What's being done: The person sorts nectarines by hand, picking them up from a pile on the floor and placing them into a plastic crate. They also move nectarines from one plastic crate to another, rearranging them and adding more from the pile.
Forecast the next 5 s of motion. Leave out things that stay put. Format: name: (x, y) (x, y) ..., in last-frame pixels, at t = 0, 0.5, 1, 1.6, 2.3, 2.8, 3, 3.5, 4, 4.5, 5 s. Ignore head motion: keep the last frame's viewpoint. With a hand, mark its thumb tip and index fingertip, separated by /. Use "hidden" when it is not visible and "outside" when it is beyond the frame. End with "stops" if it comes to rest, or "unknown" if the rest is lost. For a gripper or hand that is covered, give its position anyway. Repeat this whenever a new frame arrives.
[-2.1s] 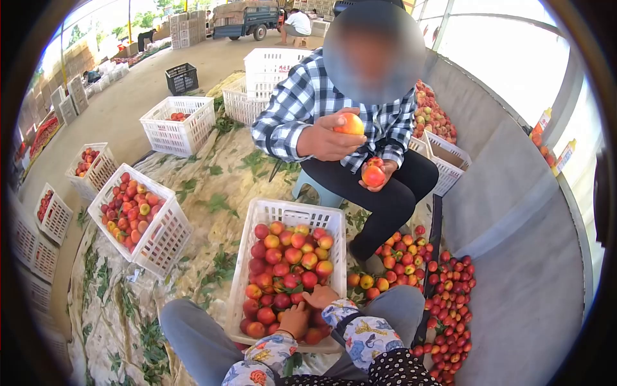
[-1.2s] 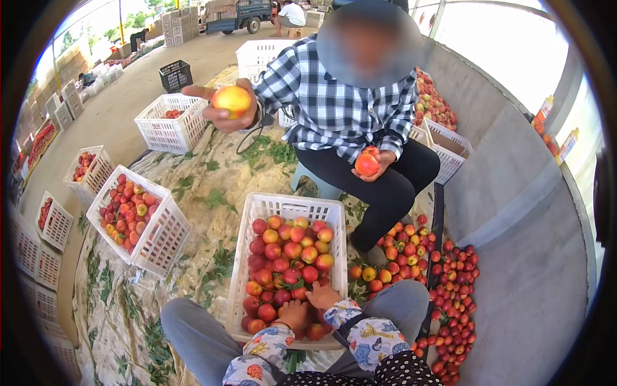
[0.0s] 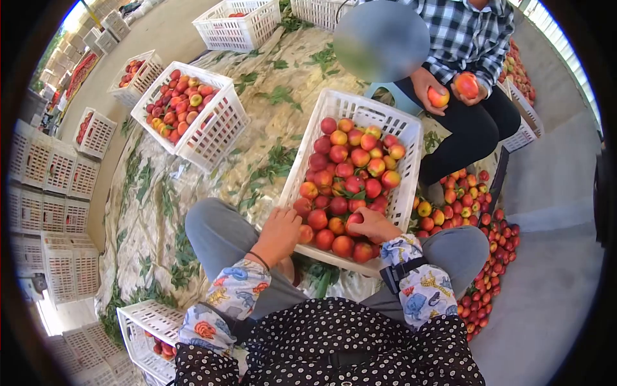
dark red nectarine: (356, 222) (298, 213) stops
yellow-orange nectarine: hidden hidden hidden (418, 293) (445, 281) (357, 276) (330, 239) (319, 236) (322, 238) (324, 238) (333, 238)
left hand: (297, 233)/(299, 219) (303, 242)/(302, 240) (311, 230)/(311, 212) (342, 245)/(341, 236) (354, 276)/(365, 265) (359, 266)/(364, 260) (327, 232)/(323, 222) (316, 243)/(315, 225) (320, 250)/(326, 227) (323, 247)/(330, 227) (333, 245)/(335, 225)
right hand: (350, 229)/(357, 214) (304, 213)/(304, 202) (458, 183)/(453, 160) (411, 302)/(413, 299) (444, 284)/(447, 273) (363, 296)/(363, 256) (329, 256)/(327, 226) (325, 248)/(323, 226) (467, 264)/(468, 255) (473, 274)/(473, 265) (337, 245)/(344, 236)

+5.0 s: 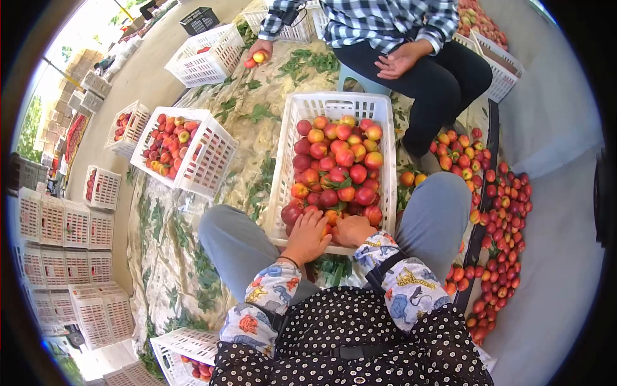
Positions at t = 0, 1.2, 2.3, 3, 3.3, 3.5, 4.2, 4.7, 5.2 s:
red nectarine: hidden hidden hidden (448, 233) (439, 228) (434, 225) (475, 145) (299, 192) (295, 191)
left hand: (328, 235)/(325, 216) (334, 236)/(341, 226) (335, 235)/(337, 225) (335, 236)/(339, 225) (334, 237)/(339, 226) (334, 237)/(340, 225) (334, 235)/(334, 220) (320, 235)/(315, 216) (314, 232)/(297, 192)
right hand: (333, 235)/(341, 225) (416, 261)/(423, 257) (393, 202)/(379, 169) (462, 240)/(464, 236) (434, 234)/(443, 224) (426, 227)/(438, 219) (492, 143)/(476, 130) (298, 191)/(305, 181) (299, 189)/(304, 185)

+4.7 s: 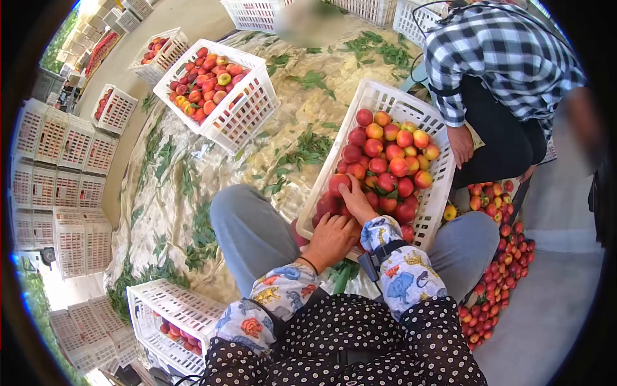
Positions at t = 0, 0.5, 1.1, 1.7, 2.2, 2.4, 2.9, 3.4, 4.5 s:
orange-red nectarine: hidden hidden (447, 314) (419, 301) (513, 276) (407, 206) (348, 203) (352, 205) (352, 205)
left hand: (353, 241)/(353, 220) (348, 237)/(343, 188) (334, 238)/(342, 190) (331, 236)/(339, 187) (344, 240)/(341, 188) (347, 238)/(342, 186) (349, 236)/(347, 187) (350, 241)/(359, 203) (350, 232)/(355, 199)
right hand: (340, 184)/(347, 175) (344, 185)/(346, 179) (475, 282)/(478, 278) (416, 297)/(414, 302) (524, 277)/(506, 251) (408, 200)/(403, 189) (346, 203)/(354, 188) (499, 238)/(504, 209) (448, 309)/(441, 305)

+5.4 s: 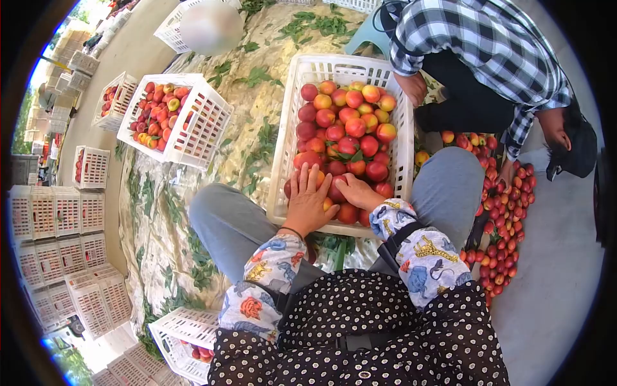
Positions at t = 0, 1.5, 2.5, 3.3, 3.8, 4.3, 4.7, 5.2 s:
red-orange nectarine: hidden (460, 254) (364, 193) (373, 195) stops
red and yellow nectarine: hidden hidden hidden hidden (438, 249) (466, 234) (504, 213) (438, 159)
left hand: (336, 208)/(329, 174) (345, 202)/(349, 175) (350, 200)/(351, 176) (355, 212)/(364, 185) (352, 213)/(358, 186) (356, 214)/(363, 185) stops
right hand: (336, 180)/(344, 180) (471, 254)/(455, 247) (368, 205)/(366, 184) (492, 226)/(490, 216) (442, 240)/(454, 232) (478, 233)/(461, 228) (523, 208)/(497, 193) (448, 143)/(426, 137)

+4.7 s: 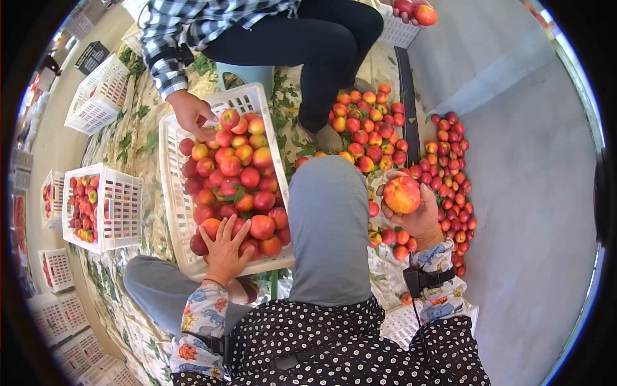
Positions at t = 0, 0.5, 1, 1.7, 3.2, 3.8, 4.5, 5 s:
red and yellow nectarine: (402, 194) (244, 197) (235, 198) (252, 205) (246, 205) hidden hidden hidden
left hand: (251, 249)/(246, 222) (251, 248)/(246, 222) (253, 249)/(247, 221) (250, 248)/(245, 223) (250, 244)/(244, 221) (265, 230)/(251, 206) (269, 232)/(258, 206) unknown
right hand: (426, 178)/(389, 174) (239, 180)/(238, 174) (227, 207)/(229, 183) (265, 211)/(259, 190) (240, 215)/(241, 195) (230, 194)/(246, 197) (359, 158)/(346, 134) (386, 236)/(392, 229)

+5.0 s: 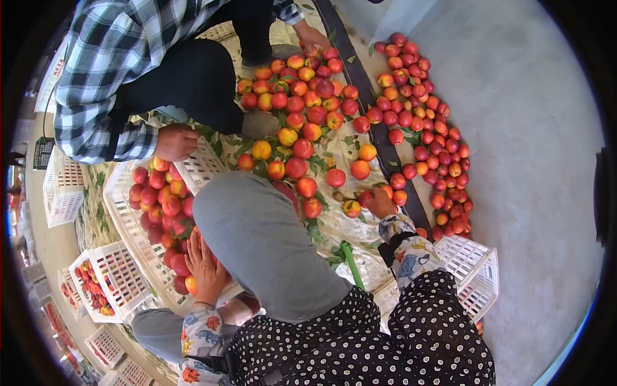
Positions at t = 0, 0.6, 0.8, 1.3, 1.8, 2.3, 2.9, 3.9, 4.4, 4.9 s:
red nectarine: (366, 198) (364, 178) (273, 145) (185, 217) (205, 211) stops
right hand: (366, 199)/(370, 188) (371, 178)/(364, 169) (283, 158)/(283, 110) (192, 216)/(178, 209) (167, 221)/(158, 211) (205, 182)/(195, 171) (195, 214)/(186, 198) (191, 205)/(179, 206) (210, 205)/(193, 209) (185, 212)/(178, 211)

